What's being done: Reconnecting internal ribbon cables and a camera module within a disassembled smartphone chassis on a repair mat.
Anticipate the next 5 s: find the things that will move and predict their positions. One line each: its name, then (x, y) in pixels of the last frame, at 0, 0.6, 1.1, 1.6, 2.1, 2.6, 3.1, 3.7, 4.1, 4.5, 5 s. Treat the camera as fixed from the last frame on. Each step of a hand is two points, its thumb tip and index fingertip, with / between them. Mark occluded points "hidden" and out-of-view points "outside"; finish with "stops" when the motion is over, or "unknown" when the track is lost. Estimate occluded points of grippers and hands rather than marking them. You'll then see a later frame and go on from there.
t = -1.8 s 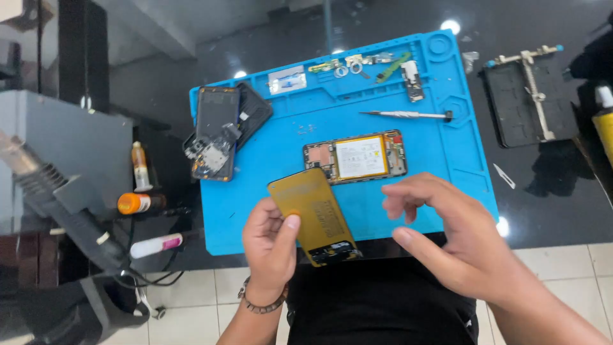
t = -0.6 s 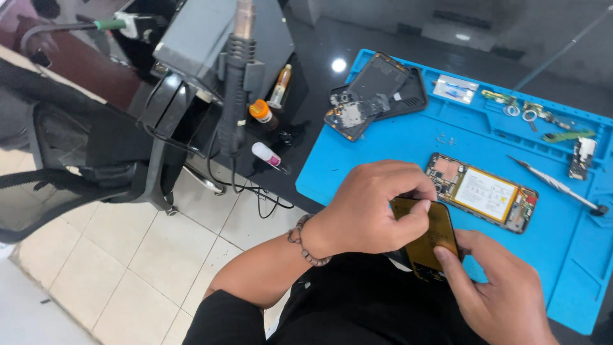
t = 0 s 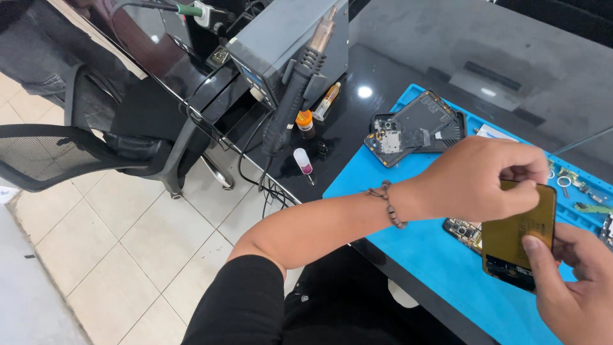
left hand: (524, 187)/(525, 194) (529, 183)/(529, 191) (526, 184)/(533, 190) (531, 187)/(539, 195) (527, 185)/(542, 194) (528, 186)/(542, 195) (534, 187)/(545, 196) (533, 187)/(548, 194) (528, 187)/(546, 196) (529, 187)/(545, 194) (540, 189)/(550, 193)
right hand: (531, 239)/(538, 231) (535, 246)/(541, 240) (532, 245)/(533, 236) stops

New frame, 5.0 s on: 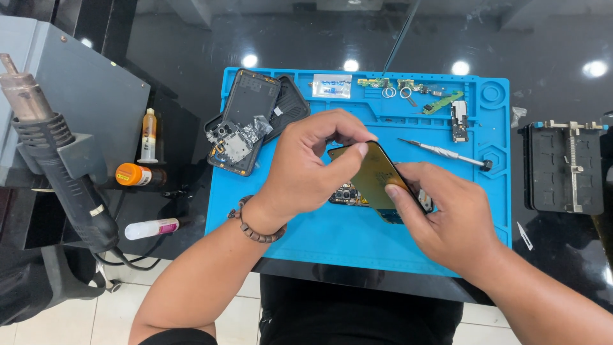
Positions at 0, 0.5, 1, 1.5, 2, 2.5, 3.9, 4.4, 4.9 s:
yellow-backed phone display panel: (375, 182) (375, 181) (376, 182) (376, 181) (375, 182) (374, 194) (396, 275) (406, 267) (390, 224)
left hand: (360, 144)/(369, 144) (352, 145)/(370, 145) (354, 145)/(371, 145) (353, 144)/(373, 144) (354, 145)/(374, 144) (363, 155)/(363, 163) (320, 293)/(330, 265) (385, 265)/(394, 246) (359, 186)/(368, 185)
right hand: (395, 191)/(392, 175) (395, 191)/(393, 174) (394, 190)/(394, 175) (395, 192)/(393, 173) (395, 192)/(392, 175) (391, 200)/(384, 193) (404, 274)/(397, 256) (414, 261)/(405, 248) (404, 230)/(398, 217)

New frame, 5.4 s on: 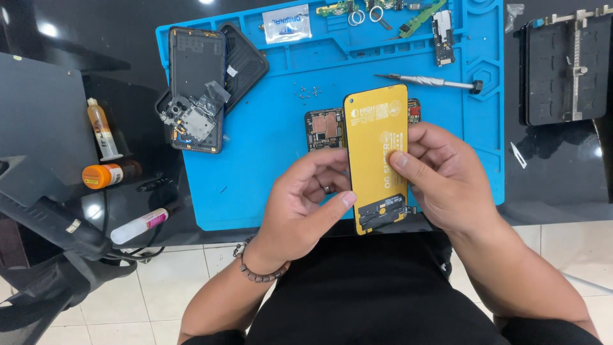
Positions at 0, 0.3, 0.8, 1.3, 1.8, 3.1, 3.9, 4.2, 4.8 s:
yellow-backed phone display panel: (376, 158) (385, 152) (317, 152) (314, 197) (326, 189) (197, 65) (199, 74) stops
open smartphone chassis with battery: (335, 129) (335, 129) (335, 129) (335, 129) (335, 129) (335, 129) (358, 135) (361, 137) (331, 155)
left hand: (351, 194)/(350, 151) (360, 216)/(355, 155) (316, 183)/(304, 150) (277, 191)/(275, 173) (287, 201)/(279, 164) (216, 88)/(176, 37) (209, 90)/(168, 44) (180, 90)/(149, 56) (329, 190)/(318, 156)
right hand: (394, 154)/(384, 142) (406, 151)/(395, 139) (362, 213)/(365, 154) (376, 204)/(359, 185) (378, 195)/(395, 132) (435, 146)/(458, 117) (379, 164)/(369, 100) (378, 167)/(374, 101) (354, 191)/(368, 146)

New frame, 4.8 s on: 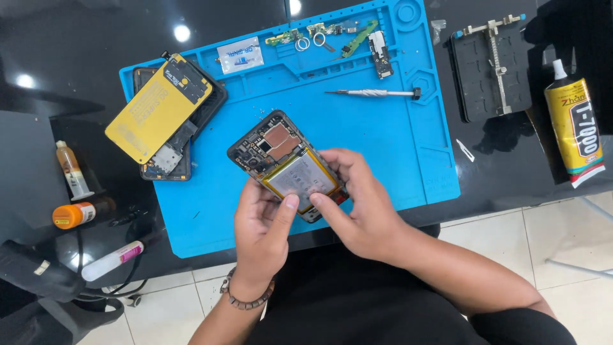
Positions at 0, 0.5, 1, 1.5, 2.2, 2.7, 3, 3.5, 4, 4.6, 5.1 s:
open smartphone chassis with battery: (289, 166) (321, 178) (324, 179) (326, 184) (326, 185) (329, 186) (329, 187) (313, 188) (312, 202) (298, 199) (301, 197)
left hand: (291, 199)/(279, 168) (330, 199)/(320, 208) (327, 204)/(317, 211) (330, 205)/(324, 206) (326, 203)/(323, 203) (323, 211)/(325, 196) (320, 211)/(324, 195) (301, 215)/(311, 196) (325, 237)/(319, 169) (308, 230)/(289, 159) (308, 229)/(288, 162)
right hand: (315, 197)/(323, 154) (335, 170)/(344, 145) (341, 168)/(336, 155) (346, 166)/(336, 159) (344, 169)/(338, 162) (344, 173)/(345, 169) (342, 176)/(348, 169) (340, 192)/(342, 161) (341, 202)/(343, 183) (392, 116)/(398, 95) (368, 56)/(366, 37)

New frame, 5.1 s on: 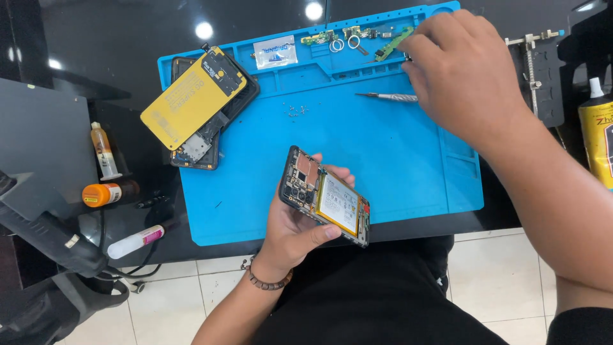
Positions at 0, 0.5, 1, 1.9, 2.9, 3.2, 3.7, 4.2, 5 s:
open smartphone chassis with battery: (327, 196) (328, 194) (324, 193) (316, 193) (314, 196) (314, 198) (316, 200) (319, 204) (321, 206)
left hand: (336, 228)/(319, 160) (339, 227)/(319, 158) (335, 227)/(315, 158) (325, 224)/(310, 154) (336, 228)/(296, 170) (337, 230)/(297, 172) (340, 233)/(300, 174) (347, 232)/(301, 179) (350, 237)/(300, 183)
right hand: (404, 64)/(405, 45) (364, 50)/(377, 44) (378, 40)/(395, 56) (381, 44)/(385, 42) (367, 219)/(370, 218) (363, 218)/(368, 218) (358, 219)/(361, 218) (359, 222)/(359, 219) (357, 229)/(363, 218)

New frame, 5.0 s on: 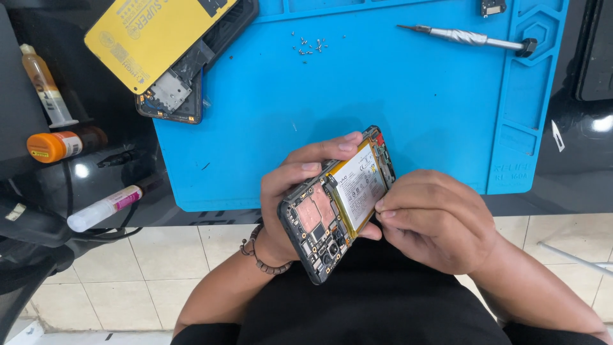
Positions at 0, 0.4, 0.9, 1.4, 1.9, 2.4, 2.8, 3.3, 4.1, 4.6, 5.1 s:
open smartphone chassis with battery: (339, 201) (341, 206) (339, 211) (338, 213) (340, 196) (310, 185) (304, 169) (315, 164) (311, 164) (325, 182) (361, 211)
tiny phone component: (376, 212) (378, 214) (378, 218) (379, 220) (439, 157) hidden hidden hidden hidden hidden hidden
black leather wallet: hidden hidden hidden hidden hidden hidden hidden hidden hidden (514, 271) (501, 310)
left hand: (373, 239)/(314, 172) (376, 240)/(320, 175) (375, 242)/(319, 184) (376, 242)/(314, 187) (362, 238)/(330, 150) (303, 188)/(319, 153) (301, 182)/(290, 116) (315, 175)/(309, 129) (304, 165)/(305, 137) (331, 195)/(321, 159) (444, 335)/(473, 296)
right hand: (379, 224)/(391, 214) (386, 224)/(393, 216) (386, 231)/(392, 220) (384, 230)/(393, 221) (439, 157)/(447, 162) unknown

